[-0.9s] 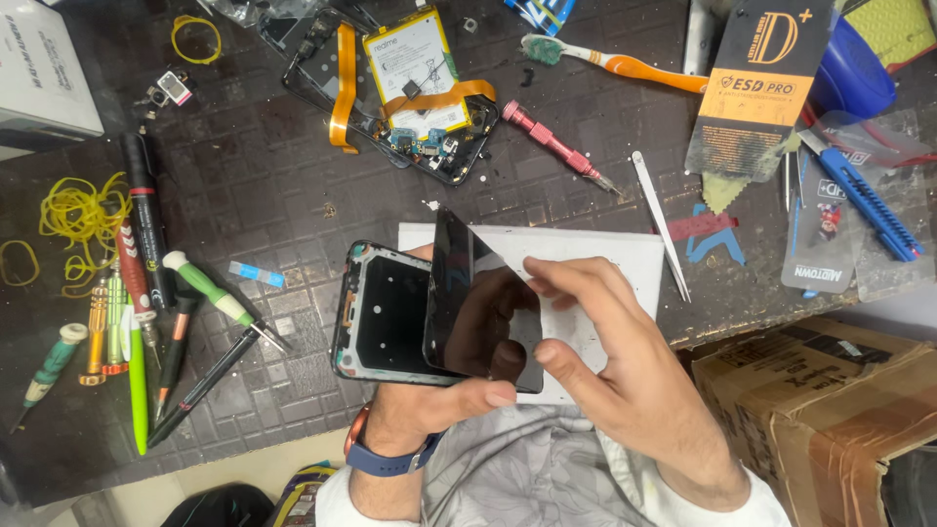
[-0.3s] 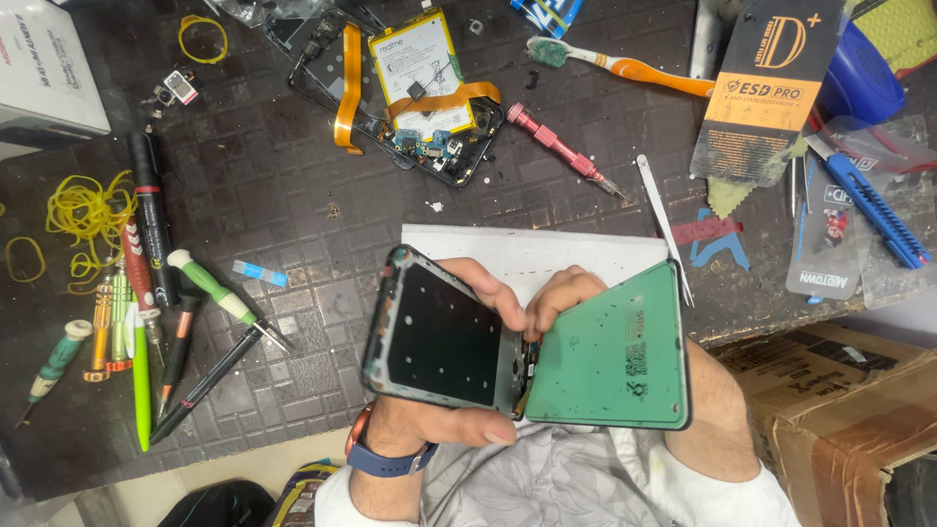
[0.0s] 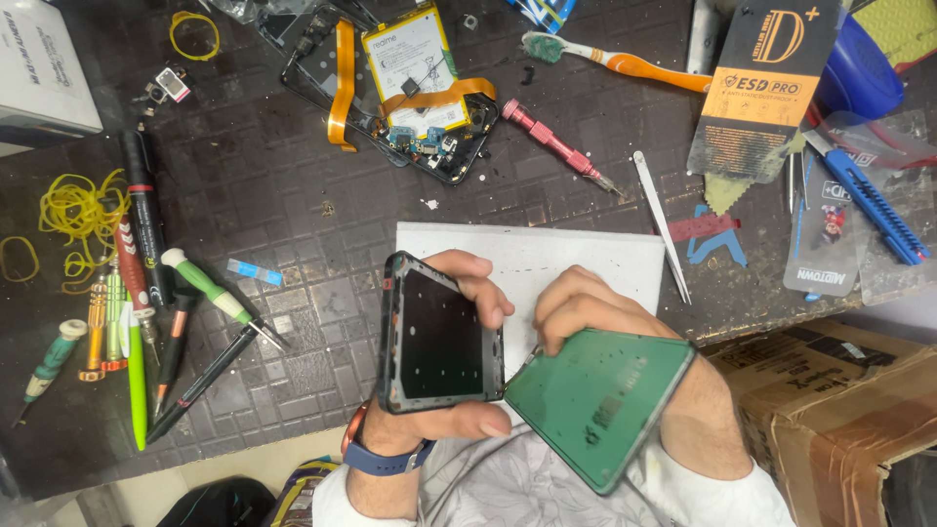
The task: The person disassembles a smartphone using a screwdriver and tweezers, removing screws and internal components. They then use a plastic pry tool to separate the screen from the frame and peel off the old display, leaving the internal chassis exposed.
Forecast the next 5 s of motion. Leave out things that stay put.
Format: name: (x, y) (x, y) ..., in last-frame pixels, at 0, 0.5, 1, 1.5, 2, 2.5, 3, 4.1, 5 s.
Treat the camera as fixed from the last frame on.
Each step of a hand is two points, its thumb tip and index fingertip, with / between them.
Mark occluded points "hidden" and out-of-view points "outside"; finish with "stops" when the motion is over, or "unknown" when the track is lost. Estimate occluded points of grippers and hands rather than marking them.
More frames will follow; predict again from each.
phone chassis frame: (442, 334) (448, 310) (461, 306) (447, 292) (462, 302) (447, 292) (447, 298) (442, 315) (472, 319)
display panel with green backing: (600, 403) (584, 364) (576, 326) (572, 308) (564, 288) (613, 259) (826, 107) (599, 25) (599, 25)
left hand: (509, 437)/(479, 274) (516, 387)/(477, 234) (502, 350)/(450, 230) (492, 318)/(445, 222) (459, 286)/(466, 231) (443, 272)/(441, 222) (443, 273)/(449, 230) (446, 281)/(436, 236) (452, 302)/(443, 244)
right hand: (587, 369)/(565, 365) (568, 360)/(562, 355) (583, 365)/(560, 355) (556, 362)/(549, 317) (534, 350)/(534, 330) (594, 338)/(589, 285) (742, 214)/(760, 162) (606, 261)/(611, 229) (577, 359)/(573, 298)

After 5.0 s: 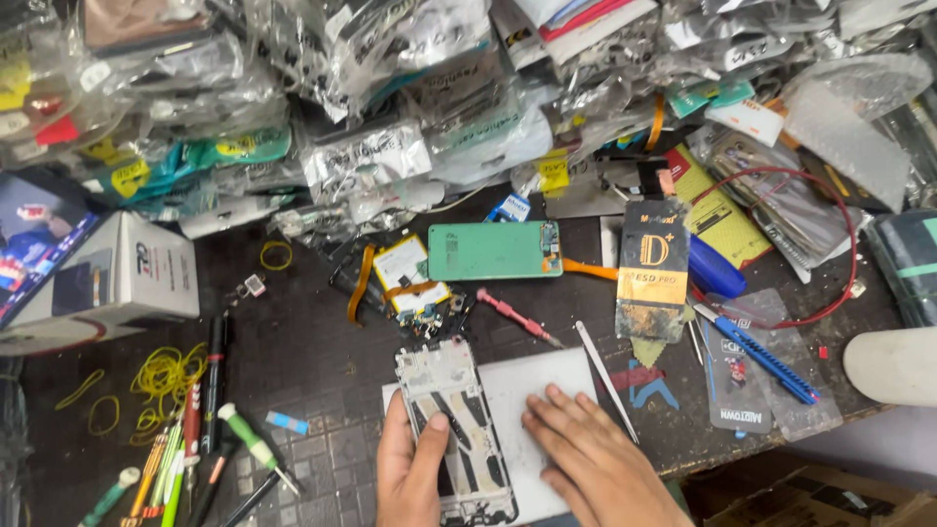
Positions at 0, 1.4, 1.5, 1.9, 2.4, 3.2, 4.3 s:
phone chassis frame: (457, 433) (493, 432) (501, 430) (505, 441) (507, 437) (475, 411) (488, 404)
long silver tweezers: (606, 379) (606, 379) (606, 379) (606, 379) (606, 379) (609, 360) (599, 368)
left hand: (441, 418)/(435, 376) (502, 448)/(480, 404) (507, 453)/(483, 404) (516, 466)/(488, 413) (521, 466)/(506, 425) (481, 418)/(477, 399) (491, 402)/(489, 378)
right hand: (546, 472)/(533, 416) (577, 498)/(581, 463) (589, 495)/(588, 464) (625, 486)/(623, 465) (615, 439)/(612, 434) (627, 394)/(629, 368) (617, 394)/(629, 386)

